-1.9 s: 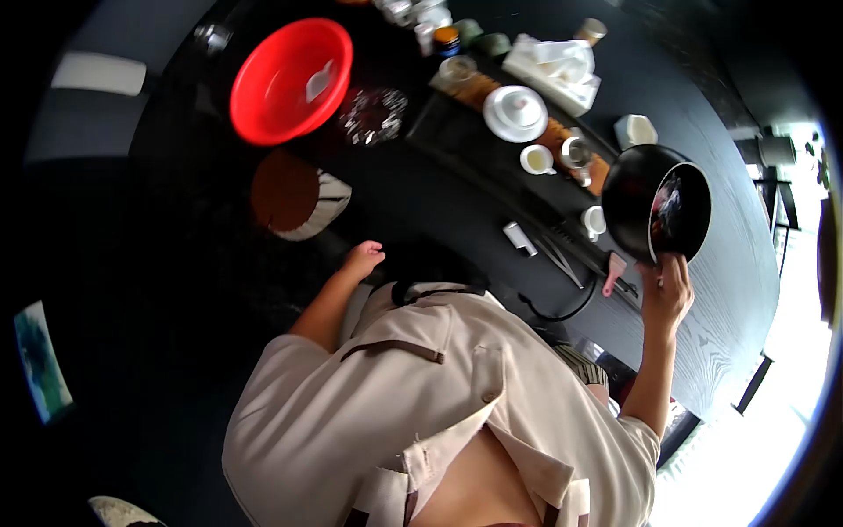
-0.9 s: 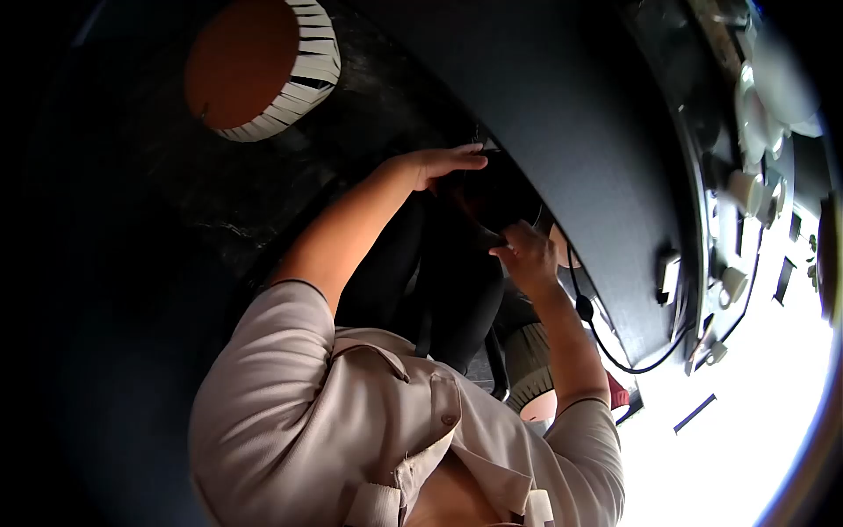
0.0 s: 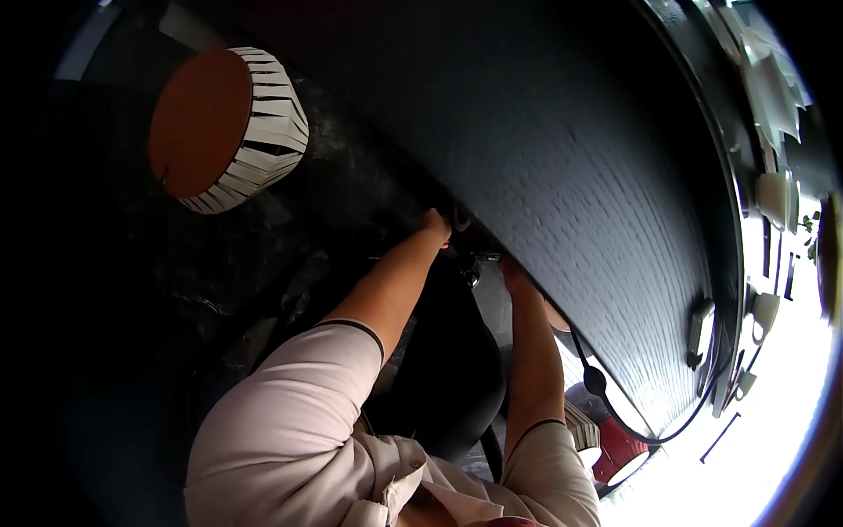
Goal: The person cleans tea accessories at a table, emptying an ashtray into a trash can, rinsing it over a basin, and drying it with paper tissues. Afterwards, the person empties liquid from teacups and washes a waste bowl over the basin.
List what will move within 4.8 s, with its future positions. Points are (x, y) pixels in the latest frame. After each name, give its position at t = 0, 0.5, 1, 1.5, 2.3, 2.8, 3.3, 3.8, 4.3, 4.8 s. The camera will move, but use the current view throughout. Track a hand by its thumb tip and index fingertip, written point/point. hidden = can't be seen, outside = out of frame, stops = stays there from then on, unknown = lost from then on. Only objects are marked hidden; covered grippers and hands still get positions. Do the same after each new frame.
black ceramic waste bowl: (474, 240) (458, 243) (474, 237) (486, 238) (491, 231) (495, 234) (511, 230) (505, 228) (472, 281) outside
left hand: (451, 210)/(448, 214) (429, 219)/(426, 213) (471, 185)/(459, 168) (485, 207)/(468, 194) (491, 213)/(463, 181) (490, 204)/(472, 188) (469, 277)/(469, 278) (465, 283)/(470, 281) (423, 252)/(436, 265) outside/(427, 453)
right hand: (522, 244)/(517, 241) (504, 242)/(499, 235) (501, 243)/(494, 236) (506, 243)/(501, 239) (542, 223)/(521, 218) (543, 212)/(525, 210) (531, 220)/(516, 225) (534, 223)/(523, 235) (440, 323)/(472, 334) outside

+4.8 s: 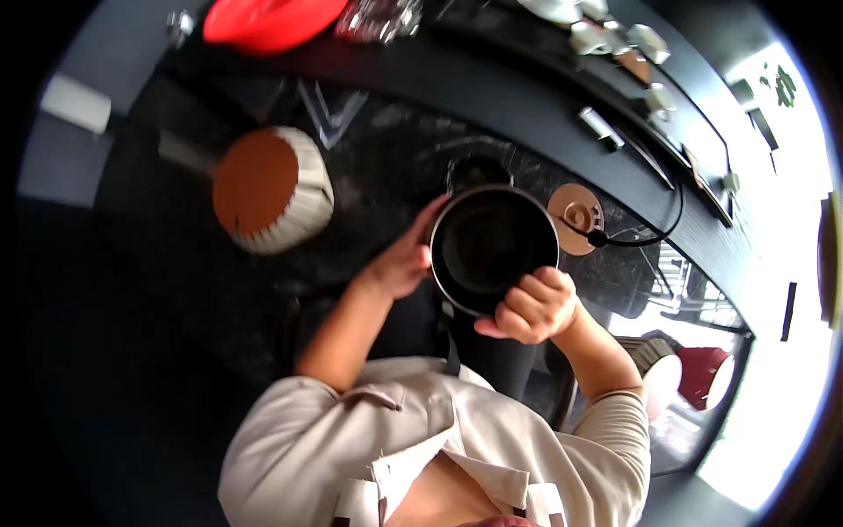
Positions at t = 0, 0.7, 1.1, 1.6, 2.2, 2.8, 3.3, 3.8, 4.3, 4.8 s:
black ceramic waste bowl: (494, 250) (526, 97) (538, 65) (524, 72) (528, 81) stops
square cut-glass ashtray: (378, 17) (378, 17) (378, 17) (378, 17) (378, 17) (381, 17) (373, 35) (355, 66) (362, 21) outside
white teacup with handle: (589, 38) (589, 38) (589, 38) (589, 38) (589, 38) (579, 44) (582, 24) outside outside outside
left hand: (422, 255)/(452, 196) (467, 45)/(474, 59) (503, 30)/(491, 47) (486, 47)/(477, 43) (383, 21)/(368, 37) (363, 21)/(331, 34) (353, 40)/(326, 56) (333, 74)/(331, 79) (305, 28)/(320, 28) outside
right hand: (482, 310)/(525, 317) (538, 126)/(582, 129) (562, 73)/(601, 74) (551, 89)/(574, 73) (607, 40)/(612, 25) (596, 50)/(593, 56) (601, 30)/(595, 36) outside outside outside

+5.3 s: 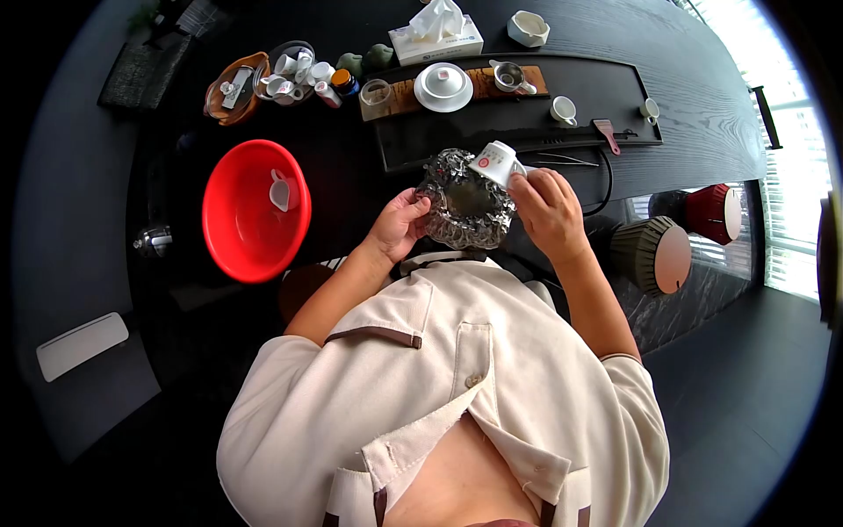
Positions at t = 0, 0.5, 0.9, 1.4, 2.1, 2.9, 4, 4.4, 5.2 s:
square cut-glass ashtray: (465, 200) (443, 185) (457, 165) (430, 177) (408, 182) (403, 189) (458, 189) (469, 188) (454, 206)
white teacup with handle: (494, 162) (510, 144) (523, 135) (496, 122) stops
white teacup with handle: (649, 109) (649, 109) (649, 109) (649, 109) (649, 109) (649, 109) (647, 114) (650, 110) (483, 163)
left hand: (428, 196)/(432, 193) (414, 188)/(412, 182) (444, 191)/(430, 184) (387, 188)/(389, 185) (364, 201)/(365, 194) (357, 213)/(360, 199) (416, 214)/(414, 199) (422, 208)/(423, 197) (410, 208)/(413, 206)
right hand: (518, 192)/(516, 181) (532, 165)/(534, 156) (537, 149)/(542, 147) (509, 130)/(505, 135) (461, 89)/(457, 72) (527, 79)/(525, 76) (649, 124)/(648, 127) (655, 119)/(651, 121) (503, 184)/(509, 178)

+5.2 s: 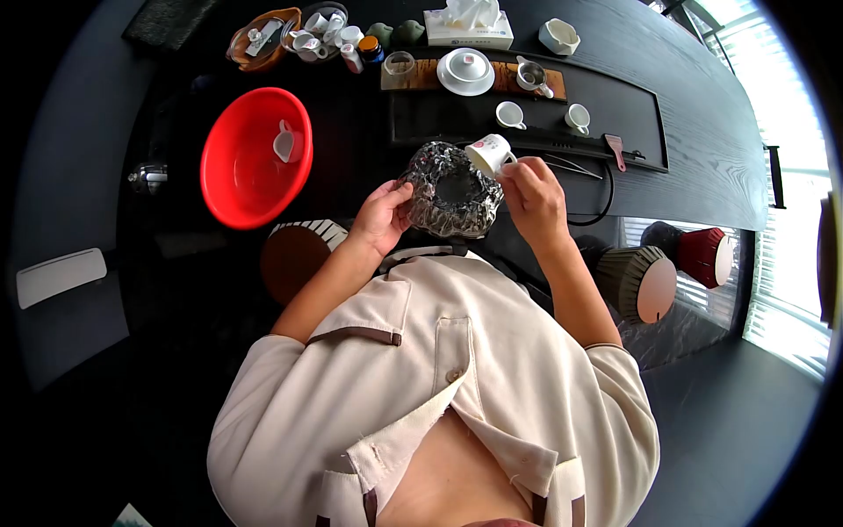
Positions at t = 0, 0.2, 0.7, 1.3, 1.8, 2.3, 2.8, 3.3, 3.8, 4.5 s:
square cut-glass ashtray: (452, 190) (448, 196) (450, 184) (461, 159) (438, 148) (379, 154) (564, 97) (593, 84) stops
white teacup with handle: (489, 154) (471, 166) (510, 170) (549, 174) (635, 119) (629, 105) (651, 118) stops
left hand: (409, 183)/(412, 182) (405, 187)/(412, 185) (407, 182)/(407, 181) (446, 190)/(437, 178) (410, 159)/(411, 147) (353, 185)/(357, 169) (548, 87)/(548, 83) (588, 71)/(584, 71) (583, 69)/(575, 63) (581, 65)/(580, 66)
right hand: (504, 178)/(511, 173) (489, 197)/(491, 188) (523, 196)/(529, 192) (555, 196)/(563, 193) (637, 134)/(631, 136) (628, 114)/(625, 115) (651, 125)/(648, 128) (656, 206)/(654, 202) (582, 221)/(576, 214) (494, 208)/(497, 173)

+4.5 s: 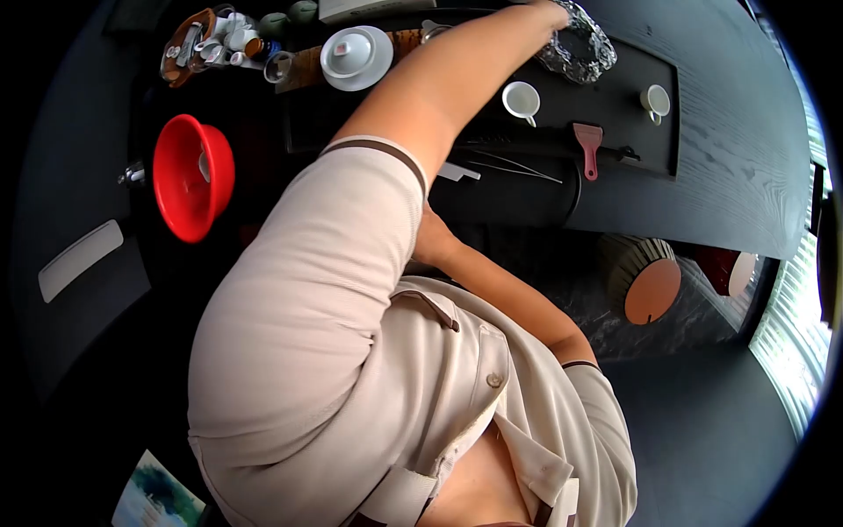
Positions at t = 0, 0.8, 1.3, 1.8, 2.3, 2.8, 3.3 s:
black ceramic waste bowl: hidden hidden (240, 209) (161, 230) (163, 203) (166, 183) (160, 185)
left hand: (552, 17)/(552, 18) (572, 32)/(564, 30) (157, 286)/(173, 207) (119, 285)/(128, 235) (126, 238)/(136, 220) (161, 229)/(163, 226) (178, 226)/(181, 221)
right hand: (375, 234)/(394, 181) (380, 217)/(393, 171) (237, 236)/(242, 174) (140, 241)/(137, 201) (151, 249)/(149, 233) (147, 181)/(152, 185) (140, 185)/(144, 190)

